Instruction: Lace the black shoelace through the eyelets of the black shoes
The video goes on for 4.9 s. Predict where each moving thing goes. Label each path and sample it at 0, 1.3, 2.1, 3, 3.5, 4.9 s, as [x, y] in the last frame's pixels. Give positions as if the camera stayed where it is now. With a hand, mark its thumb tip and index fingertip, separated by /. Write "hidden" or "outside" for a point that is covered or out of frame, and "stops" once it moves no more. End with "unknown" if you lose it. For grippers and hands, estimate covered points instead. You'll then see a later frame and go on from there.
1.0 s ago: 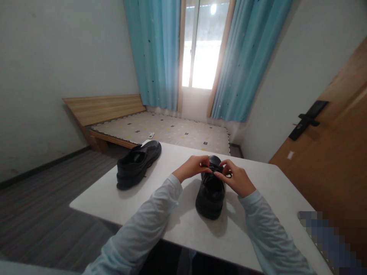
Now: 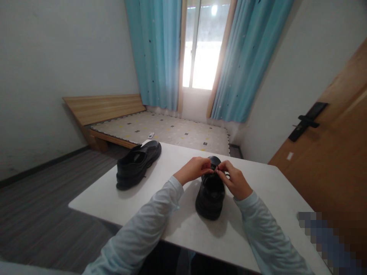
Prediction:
black shoe: [210, 191] [210, 191] [210, 191] [210, 191] [211, 193] [215, 196]
black shoelace: [214, 171] [225, 165] [217, 166] [213, 161] [219, 161] [213, 167]
left hand: [212, 171]/[209, 171] [219, 177]/[216, 176] [219, 166]/[218, 166] [213, 157]/[212, 159] [222, 157]/[218, 158] [220, 165]/[214, 173]
right hand: [218, 171]/[219, 172] [229, 158]/[234, 160] [221, 166]/[223, 165] [212, 174]/[216, 163] [208, 174]/[212, 165] [209, 178]/[211, 164]

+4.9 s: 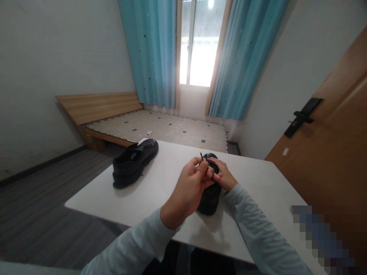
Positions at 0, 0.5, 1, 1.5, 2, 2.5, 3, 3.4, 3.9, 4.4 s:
black shoelace: [205, 161] [202, 155] [203, 159] [206, 165] [209, 165] [211, 166] [211, 162] [213, 161] stops
left hand: [212, 159]/[207, 167] [195, 132]/[195, 135] [197, 146]/[196, 149] [210, 159]/[199, 166] [208, 162]/[206, 162] [214, 162]/[210, 163] [211, 158]/[209, 158] [215, 159]/[213, 158] [214, 169]/[213, 165] [214, 168]/[212, 166]
right hand: [205, 173]/[207, 160] [204, 174]/[207, 158] [206, 173]/[205, 168] [205, 172]/[209, 167] [213, 171]/[212, 168] [213, 169]/[213, 168] [213, 166]/[214, 164] [211, 165]/[211, 165] [215, 162]/[218, 162] [215, 160]/[218, 161]

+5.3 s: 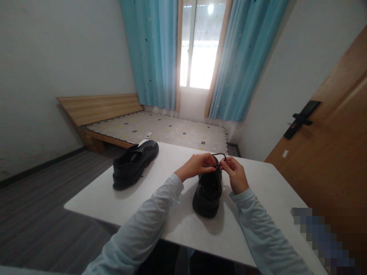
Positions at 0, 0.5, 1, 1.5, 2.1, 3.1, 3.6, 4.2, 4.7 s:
black shoelace: [217, 165] [213, 168] [213, 167] [212, 169] [211, 169] stops
left hand: [215, 170]/[215, 166] [209, 163]/[208, 166] [209, 151]/[204, 157] [203, 146]/[201, 153] [204, 148]/[199, 153] [208, 158]/[203, 162] [208, 173]/[206, 170] [205, 173]/[203, 170] [204, 171]/[204, 170]
right hand: [220, 161]/[221, 163] [223, 161]/[223, 164] [224, 161]/[226, 163] [225, 160]/[226, 164] [228, 161]/[229, 167] [224, 162]/[226, 158] [215, 174]/[219, 175] [218, 174]/[218, 184] [216, 177]/[208, 173]

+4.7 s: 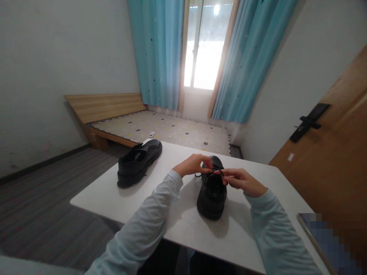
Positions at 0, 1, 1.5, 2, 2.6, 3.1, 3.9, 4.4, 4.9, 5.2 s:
left hand: [210, 172]/[211, 170] [212, 168]/[215, 171] [213, 167]/[213, 167] [220, 166]/[218, 167] [221, 168]/[220, 168] [217, 170]/[218, 170] [215, 169]/[216, 170] [212, 170]/[211, 172] [210, 170]/[207, 173] [208, 170]/[206, 173]
right hand: [223, 178]/[215, 174] [223, 168]/[217, 167] [223, 168]/[217, 167] [223, 168]/[219, 167] [223, 169]/[220, 167] [223, 170]/[220, 168] [225, 170]/[226, 172] [227, 172]/[229, 175] [228, 176]/[229, 178] [229, 177]/[230, 179]

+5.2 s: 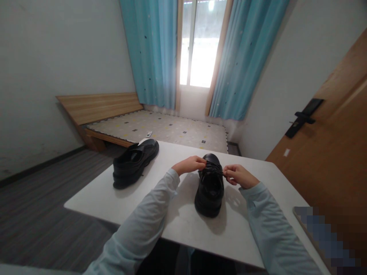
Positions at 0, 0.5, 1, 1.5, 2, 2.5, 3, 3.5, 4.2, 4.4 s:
black shoe: [210, 187] [210, 187] [210, 187] [210, 187] [207, 182] [209, 177] [220, 174] [245, 170] [268, 177] [270, 178]
black shoelace: [213, 169] [213, 169] [213, 168] [211, 169] [211, 169] [213, 166] [222, 163] [247, 160] [272, 166] [275, 167]
left hand: [203, 167]/[201, 171] [202, 168]/[201, 172] [204, 159]/[203, 165] [203, 162]/[203, 163] [200, 162]/[201, 164] [201, 164]/[202, 164] [199, 166]/[203, 165] [189, 166]/[192, 167] [130, 170]/[129, 156] [126, 174]/[126, 161]
right hand: [223, 174]/[224, 176] [224, 175]/[224, 177] [221, 167]/[223, 168] [226, 158]/[226, 156] [201, 204]/[206, 195] [202, 191]/[204, 185] [218, 185]/[219, 179] [246, 176]/[246, 170] [272, 182]/[271, 175] [276, 184]/[275, 177]

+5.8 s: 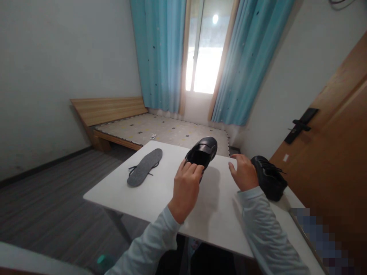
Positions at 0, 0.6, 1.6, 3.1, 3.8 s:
black shoe: [200, 159] [213, 178] [211, 175] [212, 184] [212, 185]
gray insole: [145, 167] [145, 167] [145, 167] [178, 173] [180, 178]
left hand: [202, 171]/[203, 171] [222, 193]/[223, 194] [225, 196]/[231, 187] [174, 183]/[181, 177] [186, 167]/[187, 159]
right hand: [230, 162]/[230, 158] [224, 159]/[221, 161] [218, 172]/[215, 167] stops

